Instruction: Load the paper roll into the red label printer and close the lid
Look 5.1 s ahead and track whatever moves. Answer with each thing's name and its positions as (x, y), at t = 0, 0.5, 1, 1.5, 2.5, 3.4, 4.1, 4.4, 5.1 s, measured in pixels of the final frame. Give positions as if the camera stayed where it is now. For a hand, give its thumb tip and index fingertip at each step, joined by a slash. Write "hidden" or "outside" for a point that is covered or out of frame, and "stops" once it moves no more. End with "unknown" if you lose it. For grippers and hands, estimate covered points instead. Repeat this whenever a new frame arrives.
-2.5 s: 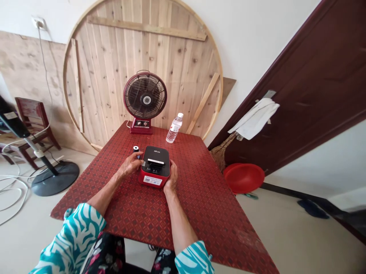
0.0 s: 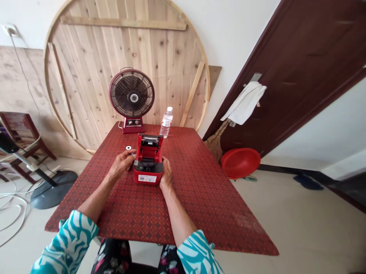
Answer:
black paper roll with white core: hidden hidden (153, 152) (120, 155) hidden (122, 155) stops
black paper roll with white core: (128, 149) (128, 149) (128, 149) (128, 149) (126, 142) (150, 157) hidden hidden hidden
left hand: (137, 155)/(138, 151) (149, 161)/(152, 160) (149, 158)/(155, 155) (124, 156)/(119, 152) (127, 140)/(126, 137) (153, 158)/(153, 158) (147, 169)/(149, 165) (139, 165)/(142, 162) (134, 157)/(139, 156)
right hand: (165, 160)/(161, 157) (164, 161)/(161, 157) (164, 160)/(161, 157) (164, 160)/(161, 157) (164, 160)/(160, 156) (163, 160)/(160, 155) (168, 136)/(164, 133) (171, 150)/(166, 145) (169, 160)/(164, 153)

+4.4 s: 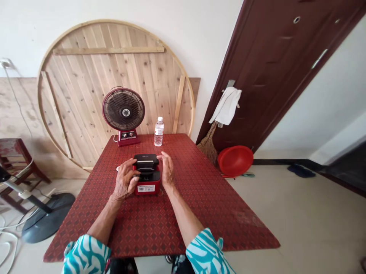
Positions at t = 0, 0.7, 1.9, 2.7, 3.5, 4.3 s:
left hand: (136, 177)/(140, 174) (131, 169)/(136, 168) (135, 173)/(129, 179) (136, 175)/(129, 178) (137, 163)/(136, 165) (143, 167)/(146, 166)
right hand: (165, 158)/(161, 154) (165, 168)/(160, 162) (162, 168)/(158, 165) stops

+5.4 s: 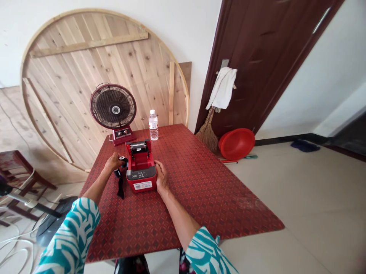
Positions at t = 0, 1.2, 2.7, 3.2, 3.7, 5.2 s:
black paper roll with white core: (117, 173) (135, 161) (141, 166) stops
left hand: (124, 163)/(121, 159) (131, 164)/(131, 158) (135, 177)/(138, 172) (128, 175)/(131, 167) (124, 172)/(127, 166) (129, 172)/(128, 164)
right hand: (157, 165)/(153, 161) (156, 164)/(153, 161) (154, 139)/(151, 137) (157, 159)/(149, 158) (158, 162)/(152, 158) (160, 163)/(154, 159)

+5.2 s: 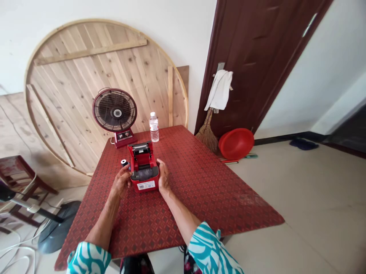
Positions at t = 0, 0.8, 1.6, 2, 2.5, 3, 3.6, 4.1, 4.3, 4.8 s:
black paper roll with white core: (144, 166) hidden (142, 157) (117, 173) stops
black paper roll with white core: (124, 163) (124, 163) (124, 163) (124, 163) (124, 165) (136, 159) (144, 163) stops

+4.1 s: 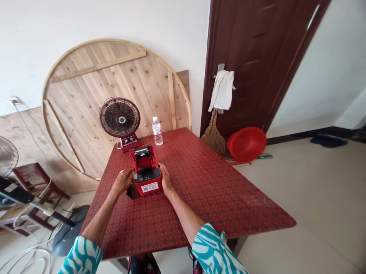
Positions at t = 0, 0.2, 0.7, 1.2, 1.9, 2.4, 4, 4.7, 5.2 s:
black paper roll with white core: (146, 163) (146, 163) (146, 163) hidden hidden hidden (148, 168) (149, 167) (122, 155)
left hand: (134, 172)/(139, 170) (134, 173)/(140, 170) (133, 151)/(135, 147) (137, 173)/(142, 173) (128, 170)/(128, 166) (138, 176)/(137, 171) (148, 169)/(152, 170) (148, 170)/(153, 167) (124, 157)/(122, 151)

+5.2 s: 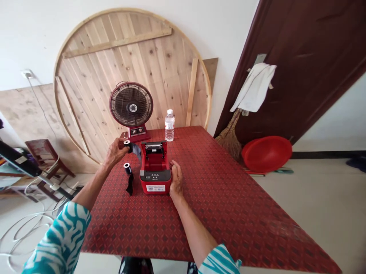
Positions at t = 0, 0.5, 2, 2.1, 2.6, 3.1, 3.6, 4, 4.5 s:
black paper roll with white core: (128, 168) (128, 168) (155, 164) (155, 165) stops
black paper roll with white core: (128, 146) hidden (131, 159) stops
right hand: (175, 166)/(170, 161) (174, 166)/(170, 161) (172, 165)/(168, 161) (172, 165)/(168, 161) (176, 157)/(172, 152) (173, 157)/(164, 156) (171, 167)/(163, 162) (173, 166)/(170, 159) (174, 167)/(170, 161)

